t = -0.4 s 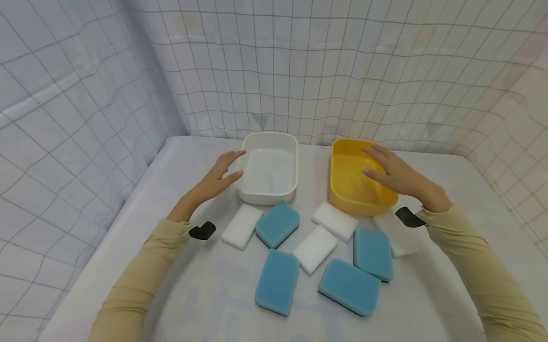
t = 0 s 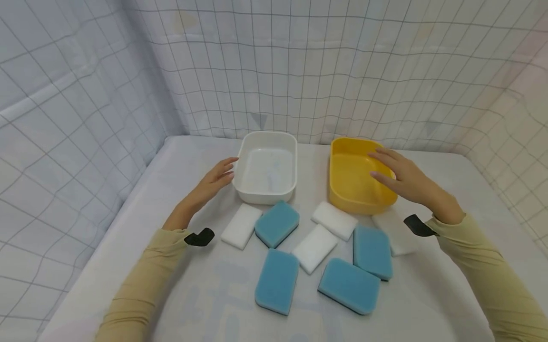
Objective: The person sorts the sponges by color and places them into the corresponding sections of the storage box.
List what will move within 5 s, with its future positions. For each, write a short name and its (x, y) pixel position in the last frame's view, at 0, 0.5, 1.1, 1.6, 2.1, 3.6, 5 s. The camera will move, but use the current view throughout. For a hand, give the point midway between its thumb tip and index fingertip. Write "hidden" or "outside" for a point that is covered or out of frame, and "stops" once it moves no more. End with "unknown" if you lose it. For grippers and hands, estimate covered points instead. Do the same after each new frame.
left hand: (228, 167) (230, 177) stops
right hand: (360, 166) (371, 176) (377, 188) (384, 204) (386, 220) (383, 238) (389, 237)

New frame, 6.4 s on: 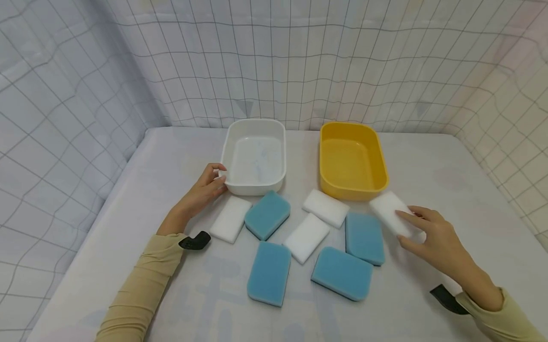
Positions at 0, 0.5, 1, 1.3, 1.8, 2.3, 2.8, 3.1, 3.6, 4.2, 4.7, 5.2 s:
white rectangular sponge: (394, 215) (390, 213) (370, 202) (351, 193) (330, 181) (310, 176) (293, 167) (280, 161) (263, 155) (250, 165) (249, 170) (248, 174)
right hand: (391, 225) (388, 226) (370, 217) (351, 206) (329, 194) (308, 188) (289, 176) (276, 171) (260, 164) (249, 171) stops

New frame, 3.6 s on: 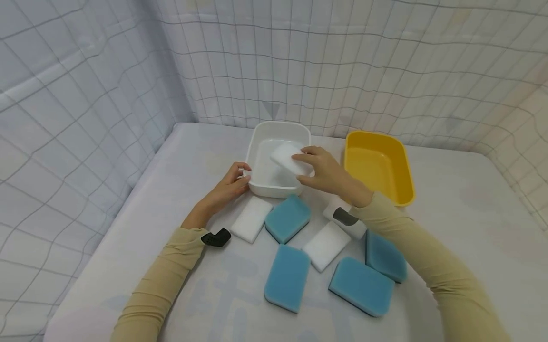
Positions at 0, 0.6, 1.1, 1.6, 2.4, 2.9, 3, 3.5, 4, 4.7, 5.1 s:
white rectangular sponge: (291, 160) (277, 168) (275, 173) stops
right hand: (287, 168) (275, 174) (274, 176) (273, 178) (278, 170) (288, 169) (291, 170) (304, 180) (311, 194) (314, 205) (316, 208)

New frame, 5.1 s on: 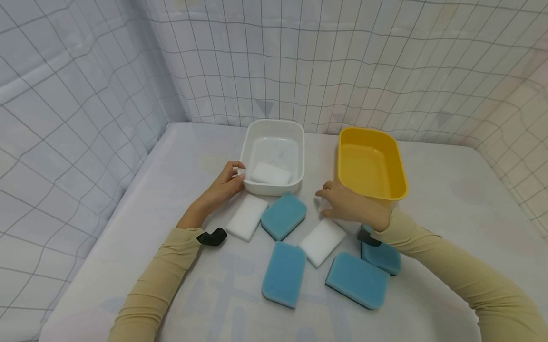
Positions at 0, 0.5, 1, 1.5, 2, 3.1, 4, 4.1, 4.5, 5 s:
white rectangular sponge: (346, 223) (344, 222) (344, 222) (337, 219) (327, 211) (316, 195) (297, 149) (298, 148) (290, 145) (284, 146)
right hand: (310, 205) (313, 208) (314, 207) (307, 204) (302, 194) (285, 166) (277, 127) (278, 125) (273, 123) (270, 124)

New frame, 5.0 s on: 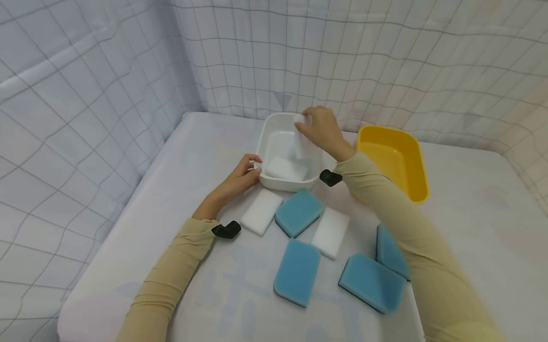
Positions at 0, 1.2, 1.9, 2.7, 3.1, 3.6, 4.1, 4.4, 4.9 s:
right hand: (290, 119) (295, 132) (295, 134) (301, 137) (304, 141) (311, 152) (317, 158) (318, 167) (319, 177)

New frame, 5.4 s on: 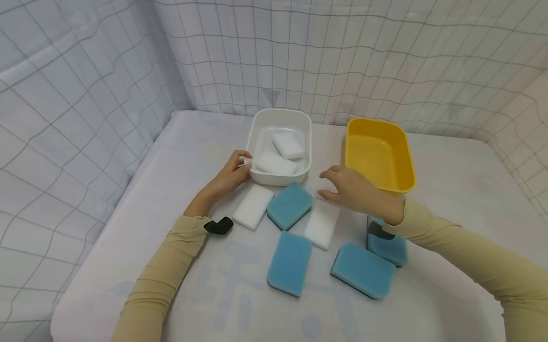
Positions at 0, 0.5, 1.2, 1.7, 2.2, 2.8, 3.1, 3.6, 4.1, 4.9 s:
white rectangular sponge: (322, 224) (322, 224) (322, 224) (319, 227) (318, 228) (321, 227) (324, 224) (327, 215) (325, 203) (313, 182)
right hand: (311, 186) (311, 199) (309, 213) (306, 225) (309, 230) (311, 226) (315, 223) (319, 213) (318, 201) (305, 182)

